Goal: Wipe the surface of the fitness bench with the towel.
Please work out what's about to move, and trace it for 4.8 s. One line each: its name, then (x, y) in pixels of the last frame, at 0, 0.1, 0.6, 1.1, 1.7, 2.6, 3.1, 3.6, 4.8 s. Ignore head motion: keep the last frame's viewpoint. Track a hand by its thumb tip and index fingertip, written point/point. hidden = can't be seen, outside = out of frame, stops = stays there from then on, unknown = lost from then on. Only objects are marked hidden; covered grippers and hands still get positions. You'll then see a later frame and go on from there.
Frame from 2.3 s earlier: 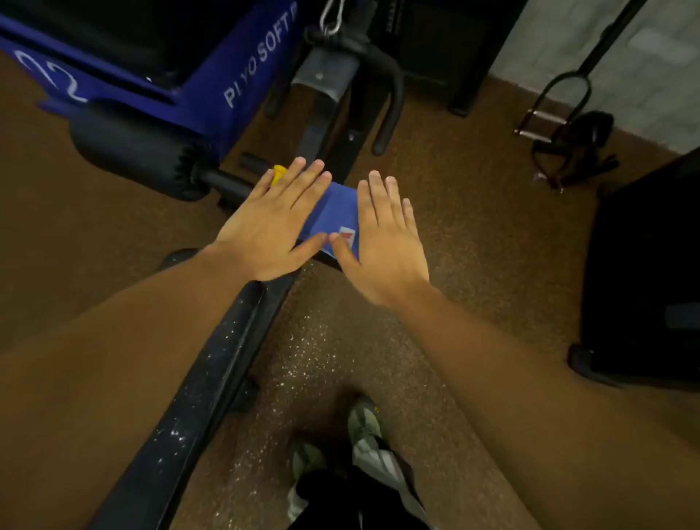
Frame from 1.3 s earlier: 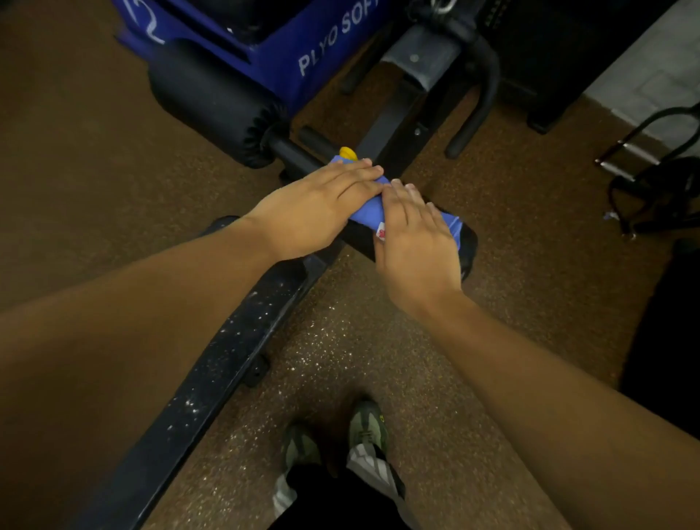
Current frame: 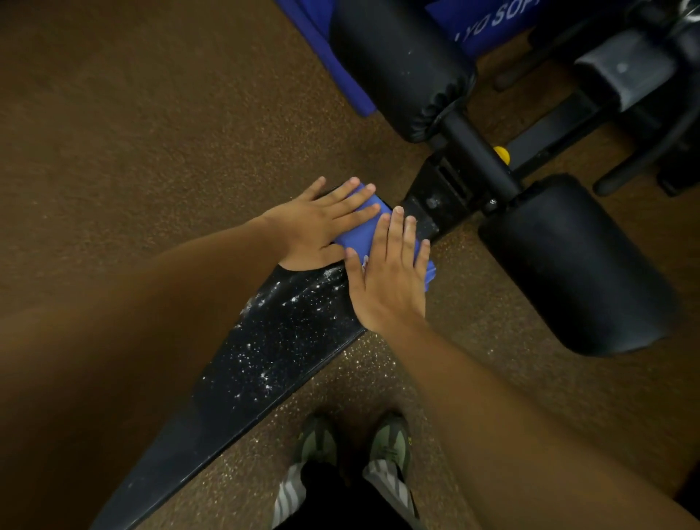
blue folded towel: (374, 232) (372, 230) (357, 240) (367, 248) (345, 232) (374, 265) (375, 280) (373, 252) (348, 269)
left hand: (349, 246)/(374, 202) (354, 246)/(373, 201) (314, 268)/(286, 227) (306, 299)/(259, 273) (301, 301)/(262, 272) stops
right hand: (352, 250)/(390, 215) (354, 249)/(388, 215) (362, 243)/(361, 199) (349, 258)/(359, 199) (335, 223)/(330, 179) (373, 265)/(370, 217) (374, 292)/(371, 243) (361, 250)/(363, 198) (338, 266)/(334, 218)

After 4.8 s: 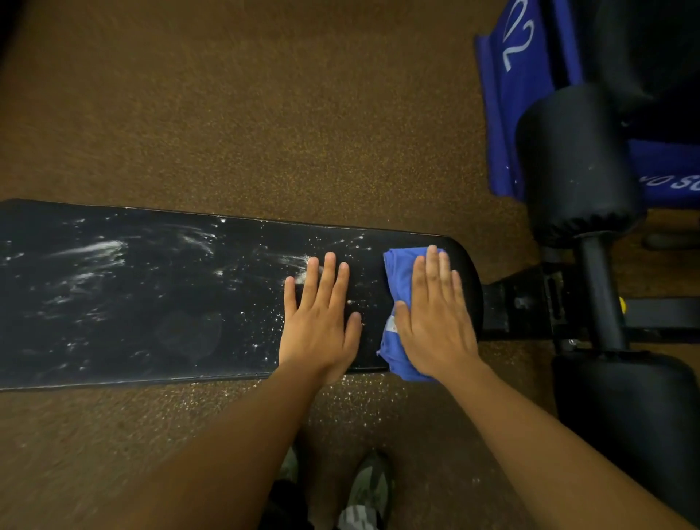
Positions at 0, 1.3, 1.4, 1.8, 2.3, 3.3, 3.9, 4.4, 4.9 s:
blue folded towel: (409, 308) (363, 278) (359, 298) (370, 309) (368, 311) (336, 281) (345, 290) (354, 307) (310, 325)
left hand: (353, 308)/(339, 263) (337, 309)/(330, 262) (335, 312)/(329, 263) (355, 313)/(345, 253) (407, 305)/(388, 261) (372, 273)/(359, 232) (375, 279)/(369, 237) (394, 301)/(388, 255) (355, 320)/(334, 276)
right hand: (403, 300)/(426, 260) (351, 265)/(380, 225) (348, 293)/(375, 249) (366, 286)/(393, 240) (429, 287)/(435, 251) (416, 286)/(433, 247) stops

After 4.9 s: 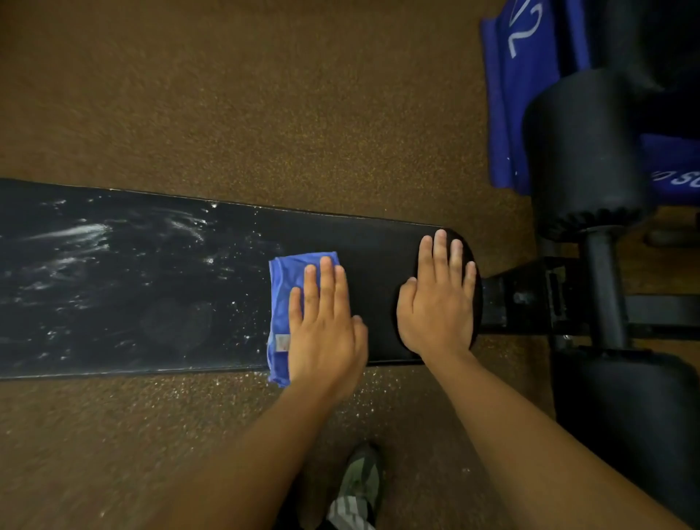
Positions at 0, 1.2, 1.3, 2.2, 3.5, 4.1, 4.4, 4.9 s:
blue folded towel: (304, 317) (302, 322) (319, 312) (282, 294) (261, 322) (244, 317) (234, 248) (252, 267)
left hand: (351, 313)/(330, 266) (350, 322)/(329, 275) (371, 311)/(357, 263) (293, 277)/(274, 222) (164, 267)/(160, 220) (162, 267)/(160, 221) (157, 267)/(160, 221) (156, 268)/(157, 222)
right hand: (415, 279)/(431, 239) (414, 279)/(430, 240) (414, 280)/(430, 241) (413, 277)/(428, 239) (245, 311)/(275, 269) (229, 309)/(256, 266) (213, 222)/(246, 187) (231, 238)/(267, 203)

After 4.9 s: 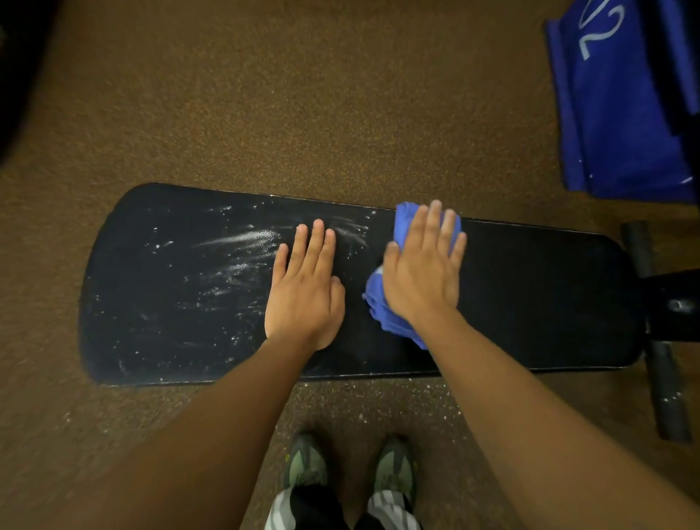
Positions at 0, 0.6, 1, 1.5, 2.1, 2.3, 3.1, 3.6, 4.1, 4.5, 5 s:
blue folded towel: (413, 273) (381, 253) (415, 289) (401, 293) (384, 269) (347, 318) (362, 315) (317, 318) (300, 286) (312, 257) (306, 261)
left hand: (333, 274)/(326, 229) (307, 273)/(296, 229) (304, 273)/(294, 229) (313, 272)/(296, 228) (304, 271)/(294, 228) (298, 271)/(294, 229) (288, 267)/(281, 222) (228, 259)/(215, 215) (232, 261)/(214, 216) (229, 266)/(214, 220) (225, 265)/(214, 220)
right hand: (395, 245)/(428, 210) (366, 224)/(396, 191) (398, 262)/(428, 227) (382, 264)/(412, 228) (369, 241)/(399, 207) (330, 299)/(349, 255) (346, 297)/(362, 254) (300, 302)/(321, 259) (282, 264)/(310, 225) (296, 227)/(328, 194) (289, 230)/(320, 196)

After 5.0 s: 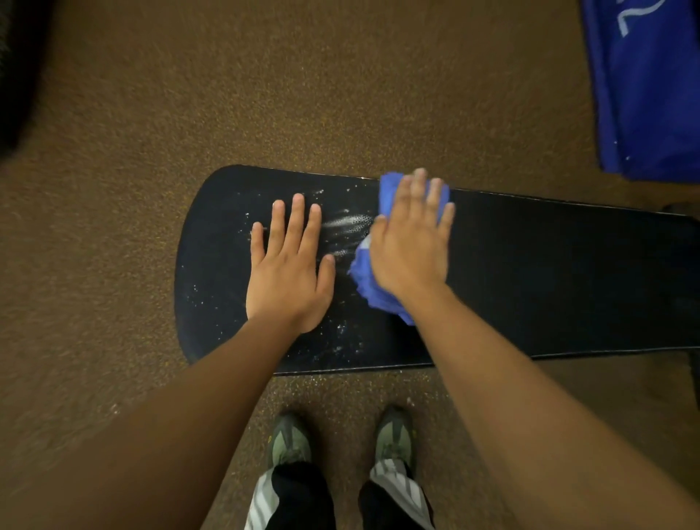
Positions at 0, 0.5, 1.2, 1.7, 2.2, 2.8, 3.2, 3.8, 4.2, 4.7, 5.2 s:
blue folded towel: (400, 247) (398, 255) (369, 322) (346, 289) (347, 265) (343, 325) (336, 269) (312, 287) (297, 220) (305, 288) (285, 305)
left hand: (327, 252)/(310, 205) (321, 252)/(309, 204) (304, 256)/(286, 211) (299, 259)/(287, 211) (298, 259)/(286, 211) (294, 259)/(287, 211) (288, 256)/(284, 211) (356, 301)/(340, 250) (336, 219)/(322, 173) (343, 294)/(339, 244) (325, 317)/(317, 265)
right hand: (386, 215)/(415, 179) (382, 223)/(412, 187) (352, 308)/(368, 258) (328, 270)/(342, 223) (328, 243)/(347, 198) (325, 309)/(340, 257) (312, 234)/(336, 191) (377, 263)/(377, 236) (367, 265)/(387, 220) stops

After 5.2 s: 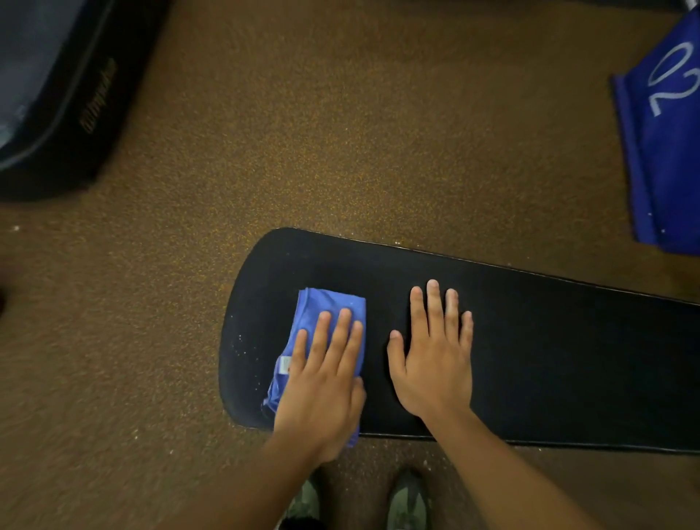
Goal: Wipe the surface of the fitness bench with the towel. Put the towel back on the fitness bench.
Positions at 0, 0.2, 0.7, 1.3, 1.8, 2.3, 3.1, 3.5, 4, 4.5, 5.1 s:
blue folded towel: (319, 363) (305, 304) (317, 355) (319, 325) (314, 355) (281, 382) (310, 324) (244, 313) (311, 402) (310, 411) (365, 421)
left hand: (356, 379)/(352, 327) (335, 311)/(333, 264) (352, 364)/(354, 315) (348, 333)/(355, 288) (342, 367)/(353, 319) (323, 401)/(313, 351) (348, 327)/(351, 283) (278, 304)/(265, 264) (366, 406)/(343, 349) (332, 386)/(367, 352) (356, 371)/(370, 368)
right hand: (399, 333)/(421, 292) (398, 333)/(420, 291) (398, 333)/(421, 292) (400, 331)/(421, 291) (397, 333)/(421, 292) (398, 331)/(422, 291) (400, 332)/(421, 291) (400, 331)/(422, 290) (418, 331)/(424, 294) (317, 414)/(342, 397) (378, 403)/(400, 415)

